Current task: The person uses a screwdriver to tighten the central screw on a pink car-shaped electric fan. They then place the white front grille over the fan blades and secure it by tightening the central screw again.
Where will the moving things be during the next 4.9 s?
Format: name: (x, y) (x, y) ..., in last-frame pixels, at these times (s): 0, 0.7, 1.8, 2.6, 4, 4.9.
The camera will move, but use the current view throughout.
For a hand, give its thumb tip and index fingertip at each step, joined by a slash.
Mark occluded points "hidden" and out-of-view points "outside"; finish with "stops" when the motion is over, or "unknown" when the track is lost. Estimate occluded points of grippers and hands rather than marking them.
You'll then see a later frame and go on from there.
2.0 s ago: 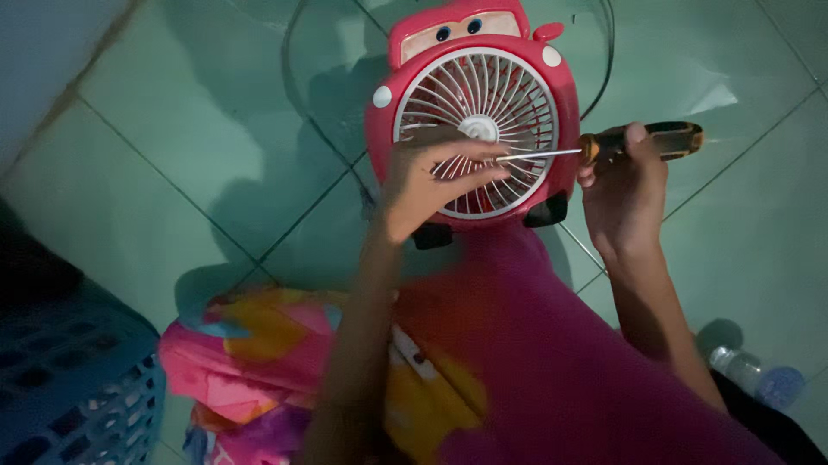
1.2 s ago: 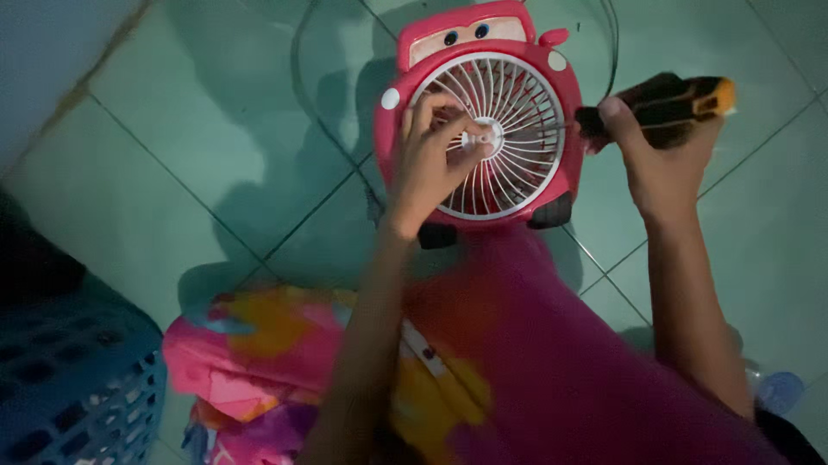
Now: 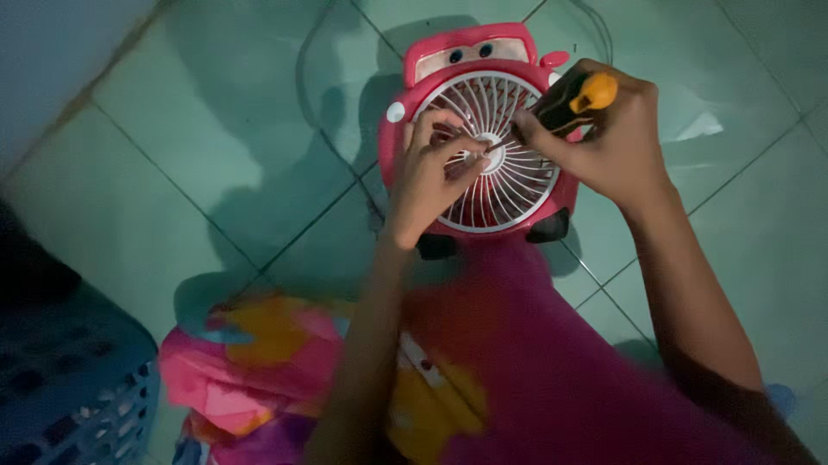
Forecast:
black and orange screwdriver: (564, 108) (544, 112) (529, 123) (540, 110) (542, 135) (543, 82)
right hand: (521, 120)/(558, 119) (505, 124)/(534, 108) (513, 150)/(536, 87) (518, 129)/(561, 80) (518, 155)/(567, 107) (565, 84)/(549, 41)

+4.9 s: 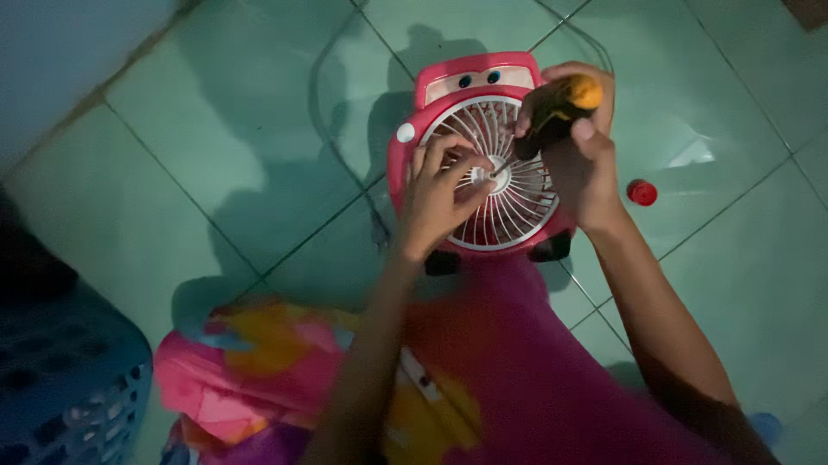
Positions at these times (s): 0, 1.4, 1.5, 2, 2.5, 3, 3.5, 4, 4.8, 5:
black and orange screwdriver: (551, 119) (547, 132) (553, 152) (554, 141) (559, 142) (534, 132) (517, 141) (555, 131) (574, 153) (573, 160)
right hand: (573, 123)/(557, 81) (548, 152)/(586, 108) (522, 156)/(574, 114) (544, 152)/(572, 109) (552, 161)/(570, 109) (514, 153)/(536, 102) (499, 166)/(520, 111) (533, 144)/(565, 102) (565, 158)/(610, 121) (562, 168)/(607, 129)

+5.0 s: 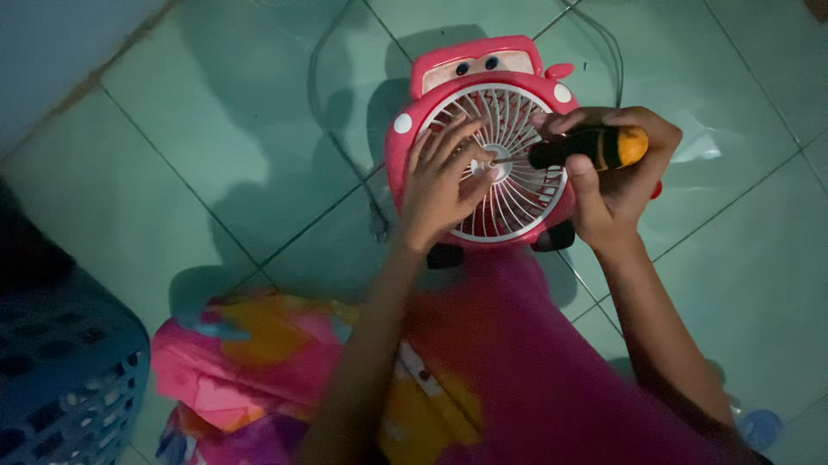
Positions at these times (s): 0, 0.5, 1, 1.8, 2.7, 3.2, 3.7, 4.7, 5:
black and orange screwdriver: (580, 150) (566, 161) (542, 109) (537, 116) (550, 122) (528, 121) (555, 121) (555, 120) (543, 122)
right hand: (568, 158)/(616, 118) (544, 171)/(595, 139) (562, 105)/(542, 78) (550, 110)/(537, 78) (540, 132)/(582, 81) (546, 126)/(519, 102) (515, 137)/(547, 91) (509, 131)/(540, 86) (584, 121)/(537, 104)

